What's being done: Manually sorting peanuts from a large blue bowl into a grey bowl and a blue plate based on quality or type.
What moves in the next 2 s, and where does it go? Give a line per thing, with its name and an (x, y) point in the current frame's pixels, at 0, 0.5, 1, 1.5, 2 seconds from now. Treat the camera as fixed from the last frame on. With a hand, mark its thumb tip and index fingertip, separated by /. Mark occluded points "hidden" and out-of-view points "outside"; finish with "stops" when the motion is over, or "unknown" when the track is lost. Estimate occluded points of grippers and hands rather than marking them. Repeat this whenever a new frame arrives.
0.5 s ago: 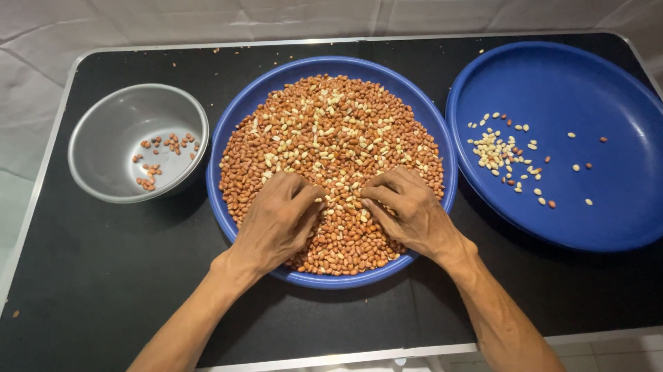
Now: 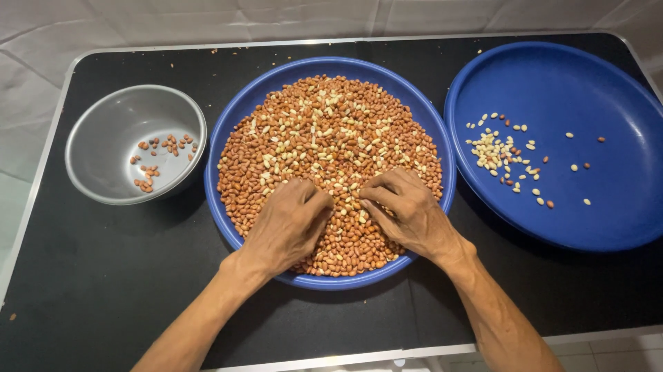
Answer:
left hand: (326, 215)/(331, 210) (322, 216)/(326, 212) (310, 203)/(317, 196) (307, 204)/(319, 186) (318, 187)/(327, 177)
right hand: (361, 201)/(359, 199) (345, 199)/(337, 192) (341, 208)/(333, 201) (325, 215)/(320, 207) (376, 184)/(374, 181)

